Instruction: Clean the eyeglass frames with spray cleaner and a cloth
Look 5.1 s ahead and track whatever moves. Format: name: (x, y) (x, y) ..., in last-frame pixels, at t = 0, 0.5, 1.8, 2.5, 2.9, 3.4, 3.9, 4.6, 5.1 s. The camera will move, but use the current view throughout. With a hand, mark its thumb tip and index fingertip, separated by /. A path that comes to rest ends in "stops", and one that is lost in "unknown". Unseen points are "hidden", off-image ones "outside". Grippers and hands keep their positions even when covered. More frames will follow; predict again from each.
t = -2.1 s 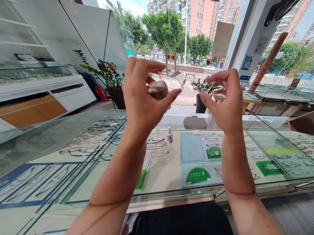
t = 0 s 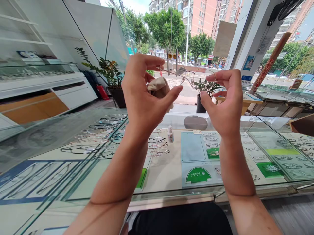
thin metal-framed eyeglasses: (187, 78) (187, 78) (192, 75) (194, 76) (193, 76) (195, 81) (194, 84) (196, 87) (194, 89)
beige cleaning cloth: (159, 87) (159, 87) (158, 89) (159, 89) (158, 89) (164, 91) (167, 92) (169, 94) (166, 93)
left hand: (183, 86)/(168, 68) (183, 86)/(165, 66) (188, 88)/(168, 67) (191, 91)/(164, 70) (191, 91)/(165, 70) (193, 94)/(175, 75) (193, 95)/(178, 78) (196, 98)/(181, 80) (193, 98)/(179, 78)
right hand: (203, 94)/(213, 81) (202, 92)/(212, 77) (203, 89)/(216, 71) (204, 88)/(219, 71) (206, 87)/(220, 62) (203, 90)/(206, 64) (201, 89)/(194, 79) (204, 88)/(197, 85) (199, 97)/(194, 86)

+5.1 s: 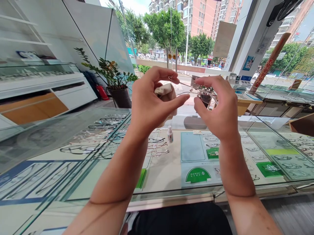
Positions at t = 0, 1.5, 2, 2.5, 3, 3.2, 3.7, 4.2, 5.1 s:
thin metal-framed eyeglasses: (193, 89) (197, 84) (184, 85) (163, 114) (162, 127) (162, 129) (156, 105) (168, 110) (167, 117)
beige cleaning cloth: (166, 93) (171, 105) (164, 101) (154, 117) (155, 125) (156, 127) (152, 124) (161, 129) (155, 119)
small white spray bottle: (170, 135) (170, 135) (170, 135) (170, 135) (172, 134) (173, 134) (177, 133) stops
left hand: (193, 98)/(179, 79) (191, 93)/(188, 96) (181, 90)/(180, 92) (159, 115)/(158, 117) (157, 127)/(157, 127) (157, 129)/(157, 129) (158, 111)/(153, 110) (169, 118)/(162, 117) (163, 120)/(162, 121)
right hand: (199, 97)/(194, 86) (197, 88)/(190, 87) (183, 100)/(173, 87) (191, 115)/(189, 116) (171, 133)/(173, 130) (173, 133)/(174, 131) (178, 122)/(179, 127) (176, 122)/(174, 133) (187, 115)/(188, 128)

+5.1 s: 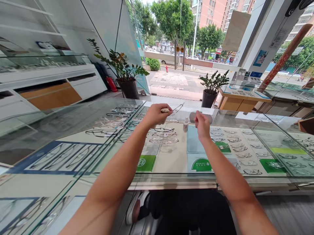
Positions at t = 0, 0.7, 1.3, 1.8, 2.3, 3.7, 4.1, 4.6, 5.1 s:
thin metal-framed eyeglasses: (176, 110) (172, 122) hidden hidden hidden hidden (171, 121) (172, 110) (190, 110)
beige cleaning cloth: (164, 111) (165, 122) hidden hidden hidden (157, 126) (164, 116) (164, 112) (177, 120)
left hand: (172, 112)/(170, 113) (166, 124)/(166, 123) (166, 118)/(158, 119) (167, 117)/(158, 117) (165, 117)/(159, 115) (158, 117)/(156, 115) (166, 118)/(165, 118) (167, 111)/(168, 112) (184, 113)/(184, 115)
right hand: (196, 108)/(196, 122) (198, 110)/(198, 122) (196, 111)/(197, 123) (192, 114)/(196, 126) (193, 113)/(196, 125) (189, 114)/(182, 122) (181, 123)/(181, 122) (186, 119)/(188, 114) (184, 117)/(185, 122)

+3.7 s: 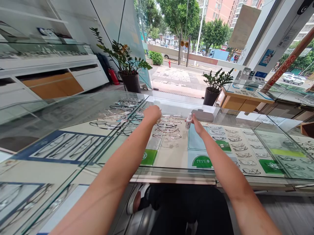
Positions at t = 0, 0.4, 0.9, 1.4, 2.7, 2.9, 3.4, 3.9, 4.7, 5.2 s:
thin metal-framed eyeglasses: hidden (173, 117) (175, 106) (193, 107) (194, 111) (194, 111) (180, 98) (191, 109) (204, 107) (204, 107)
beige cleaning cloth: (158, 121) (166, 112) (166, 107) (180, 116) (182, 117) (182, 117) (177, 116) (181, 120) (182, 123) (182, 125)
small white spray bottle: (188, 121) (188, 122) (188, 124) (188, 124) (188, 124) (188, 124) (188, 124) (188, 124) (188, 124) (185, 114)
left hand: (161, 112)/(159, 110) (168, 114)/(168, 113) (170, 107)/(170, 108) (188, 109)/(187, 112) (193, 115)/(191, 117) (194, 116)/(192, 118) (183, 102)/(181, 104) (191, 111)/(190, 113) (192, 120)/(186, 109) (189, 113)/(187, 113)
right hand: (192, 111)/(184, 119) (184, 119)/(183, 118) (189, 116)/(190, 111) (187, 114)/(188, 119) (203, 108)/(214, 102) (199, 111)/(209, 103) (204, 116)/(205, 105) (187, 117)/(187, 111) (197, 110)/(197, 105) (198, 110)/(198, 105)

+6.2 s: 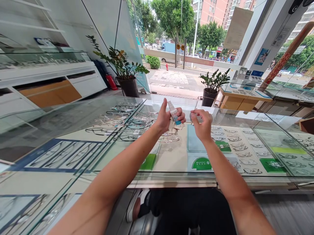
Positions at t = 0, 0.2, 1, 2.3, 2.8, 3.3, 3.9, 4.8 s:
beige cleaning cloth: (174, 125) (173, 124) hidden hidden hidden (177, 112) (186, 122) (188, 125)
small white spray bottle: (174, 114) (177, 115) (182, 118) (181, 120) (181, 121) (181, 122) hidden hidden
left hand: (167, 95)/(176, 115) (173, 99)/(179, 115) (189, 116)/(185, 120) (183, 124)/(181, 123) (182, 123)/(180, 121) (177, 115)/(180, 106) (185, 124)/(189, 122) (191, 116)/(187, 119)
right hand: (192, 113)/(190, 114) (190, 114)/(187, 116) (193, 112)/(190, 115) (199, 110)/(197, 111) (198, 110)/(196, 112) (197, 111)/(194, 114) (200, 110)/(197, 113) (197, 110)/(195, 114)

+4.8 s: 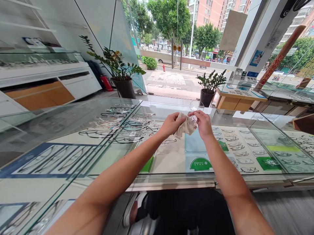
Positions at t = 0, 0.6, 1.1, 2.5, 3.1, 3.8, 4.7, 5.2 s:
thin metal-framed eyeglasses: (193, 112) (192, 112) (192, 112) (183, 114) (189, 109) (192, 114) stops
beige cleaning cloth: (185, 125) (184, 127) (186, 127) (188, 133) (188, 129) (187, 126) (184, 128) (183, 126)
left hand: (188, 117)/(185, 120) (182, 117)/(183, 120) (189, 124)/(185, 118) (190, 131)/(191, 125) (192, 122)/(192, 121) (192, 122)/(190, 122) (193, 124)/(191, 123) (192, 118)/(187, 122)
right hand: (194, 111)/(192, 115) (191, 113)/(190, 117) (192, 113)/(190, 116) (185, 119)/(190, 125) (191, 112)/(188, 114) (193, 112)/(190, 113) (192, 113)/(189, 114) (190, 114)/(187, 114)

